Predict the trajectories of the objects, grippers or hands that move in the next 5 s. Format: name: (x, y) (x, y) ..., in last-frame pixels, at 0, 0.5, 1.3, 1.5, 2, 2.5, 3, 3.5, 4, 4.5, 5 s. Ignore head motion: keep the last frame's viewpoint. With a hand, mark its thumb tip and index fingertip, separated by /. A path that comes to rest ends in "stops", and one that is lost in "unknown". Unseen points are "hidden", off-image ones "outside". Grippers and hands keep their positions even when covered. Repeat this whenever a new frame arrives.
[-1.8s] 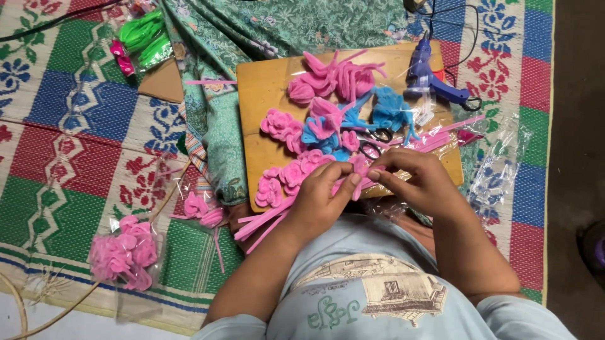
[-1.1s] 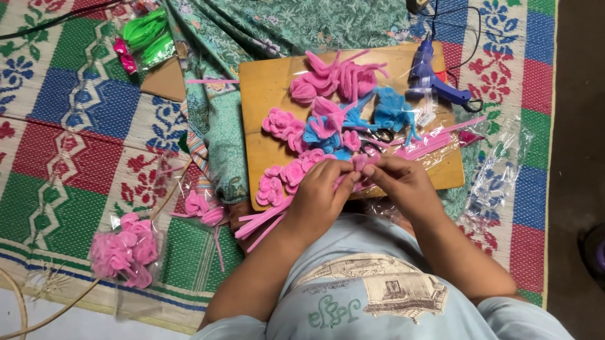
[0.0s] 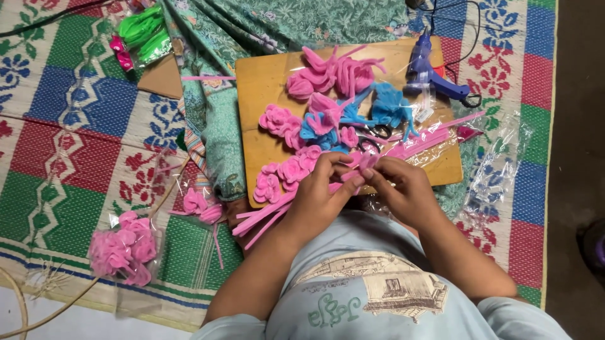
small pink pipe-cleaner flower: (363, 163) (361, 163) (362, 163) (363, 164) (363, 166) (360, 169) (330, 153) (329, 144) (329, 135) (328, 128) (327, 125)
left hand: (360, 180)/(349, 163) (354, 168)/(354, 160) (355, 174)/(354, 167) (353, 167)/(350, 169) (358, 169)/(358, 163) (362, 175)/(360, 170) (339, 156)/(335, 147) (328, 151)/(329, 141) (338, 157)/(331, 135) (340, 162)/(335, 138) (343, 158)/(338, 140)
right hand: (366, 173)/(367, 182) (364, 173)/(365, 184) (367, 168)/(366, 179) (361, 171)/(365, 183) (364, 177)/(369, 188) (361, 187)/(365, 192) (387, 169)/(367, 169) (367, 195)/(371, 195) (360, 149)/(358, 132) (406, 153)/(381, 150) (372, 158)/(374, 146)

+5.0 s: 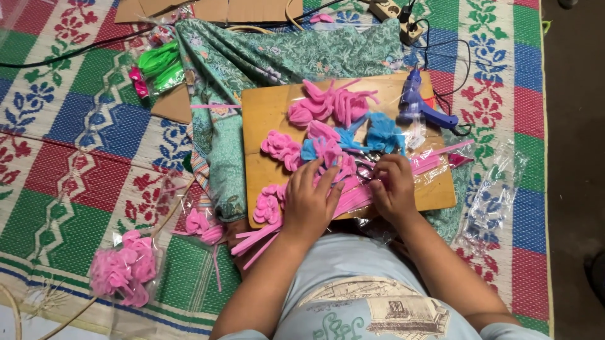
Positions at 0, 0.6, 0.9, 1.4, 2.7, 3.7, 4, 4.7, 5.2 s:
small pink pipe-cleaner flower: (330, 154) (330, 154) (330, 154) (330, 154) (330, 154) (330, 154) (330, 154) (332, 165) (342, 173)
left hand: (343, 183)/(339, 167) (328, 176)/(323, 198) (324, 172)/(324, 198) (323, 170)/(325, 199) (330, 175)/(328, 171) (327, 182)/(327, 179) (323, 182)/(323, 178) (320, 183)/(320, 178) (337, 179)/(339, 169)
right hand: (370, 185)/(372, 175) (349, 194)/(363, 144) (351, 193)/(363, 144) (351, 188)/(365, 141) (366, 159)/(365, 150) (336, 163)/(338, 145) (362, 156)/(364, 144) (338, 178)/(338, 168) (353, 183)/(351, 175)

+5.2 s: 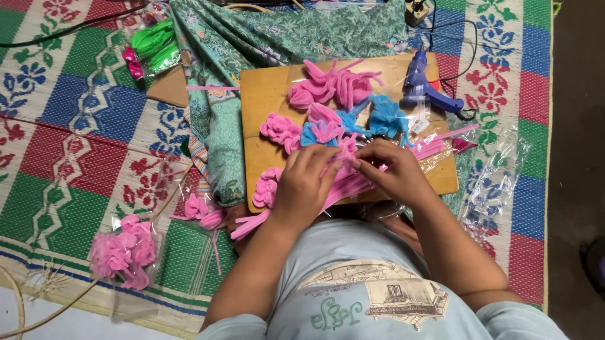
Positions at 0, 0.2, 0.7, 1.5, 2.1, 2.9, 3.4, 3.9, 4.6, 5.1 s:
small pink pipe-cleaner flower: (344, 156) (348, 166) (348, 169) (347, 178) (349, 182) (350, 181) hidden hidden hidden hidden
left hand: (339, 163)/(341, 152) (347, 167)/(347, 159) (347, 168)/(345, 163) (353, 179)/(350, 177) (355, 185)/(351, 183) (352, 186)/(351, 180) (313, 148)/(315, 145) (306, 159)/(311, 150) (301, 162)/(306, 156) (324, 203)/(319, 194)
right hand: (356, 167)/(353, 158) (354, 169)/(351, 161) (356, 173)/(351, 166) (348, 186)/(338, 184) (350, 187)/(348, 201) (351, 190)/(358, 205) (384, 160)/(384, 152) (373, 161)/(366, 147) (343, 132)/(342, 118) (362, 182)/(359, 168)

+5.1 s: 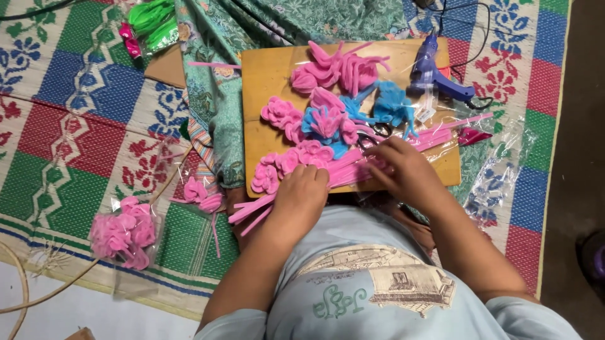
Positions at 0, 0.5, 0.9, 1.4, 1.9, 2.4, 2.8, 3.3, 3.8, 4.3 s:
long pink pipe cleaner: hidden hidden (352, 156) (313, 143) (295, 158) (363, 190) (366, 203) (367, 209) (355, 181) (329, 160)
left hand: (328, 190)/(322, 180) (331, 170)/(334, 163) (332, 156)/(336, 151) (256, 135)/(264, 128) (208, 142)/(220, 120) (326, 159)/(336, 149) (362, 158)/(362, 146) (367, 159)/(366, 149) (317, 131)/(322, 126) (293, 122)/(294, 117)
right hand: (368, 170)/(365, 155) (369, 169)/(364, 158) (368, 163)/(364, 153) (368, 158)/(366, 150) (376, 153)/(376, 148) (415, 132)/(416, 129) (375, 160)/(376, 155) (366, 164)/(366, 158) (367, 165)/(364, 174) (358, 179)/(350, 193)

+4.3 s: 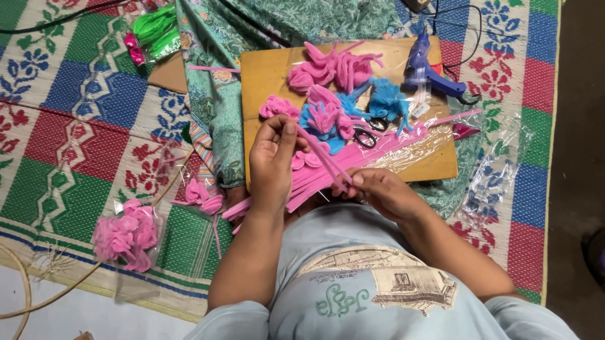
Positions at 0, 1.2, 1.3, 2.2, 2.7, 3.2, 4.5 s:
long pink pipe cleaner: (326, 161) (324, 159) (326, 158) (349, 179) (346, 168) (358, 173) (338, 129)
left hand: (290, 124)/(291, 120) (289, 123)/(290, 120) (297, 127)/(299, 121) (328, 149)/(330, 142) (326, 151)/(328, 144) (346, 175)/(356, 162) (318, 165)/(328, 153)
right hand: (354, 178)/(348, 193) (351, 178)/(344, 175) (346, 177)/(340, 175) (354, 178)/(349, 168) (361, 178)/(348, 173) (384, 181)/(376, 173) (415, 92)/(434, 91)

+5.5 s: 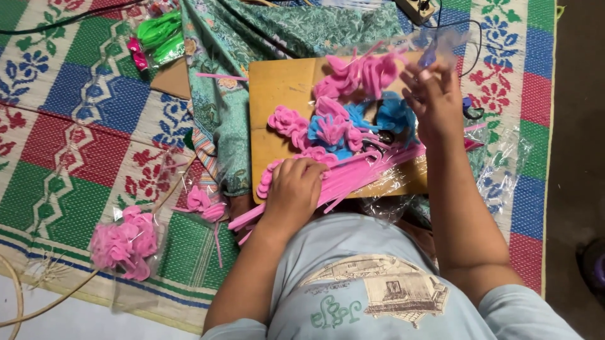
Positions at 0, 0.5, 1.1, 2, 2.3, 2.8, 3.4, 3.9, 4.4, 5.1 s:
clear bag of pink pipe-cleaner petals: (364, 74) (392, 76) (391, 118) (386, 131) (380, 135) (385, 138) (394, 152) (402, 162) (392, 162) (392, 189)
left hand: (318, 178)/(324, 166) (334, 136)/(285, 91) (369, 159)/(357, 136) (351, 171)/(346, 147) (353, 172)/(345, 149) (347, 174)/(344, 159) (371, 191)/(377, 172) (358, 196)/(365, 159) (365, 195)/(364, 163) (381, 206)/(375, 174)
right hand: (426, 74)/(432, 72) (506, 50)/(509, 51) (429, 110)/(424, 86) (419, 116)/(427, 130) (421, 118)/(426, 134) (419, 129)/(419, 124) (472, 137)/(441, 97) (465, 125)/(450, 109) (448, 141)/(418, 105) (425, 169)/(411, 154)

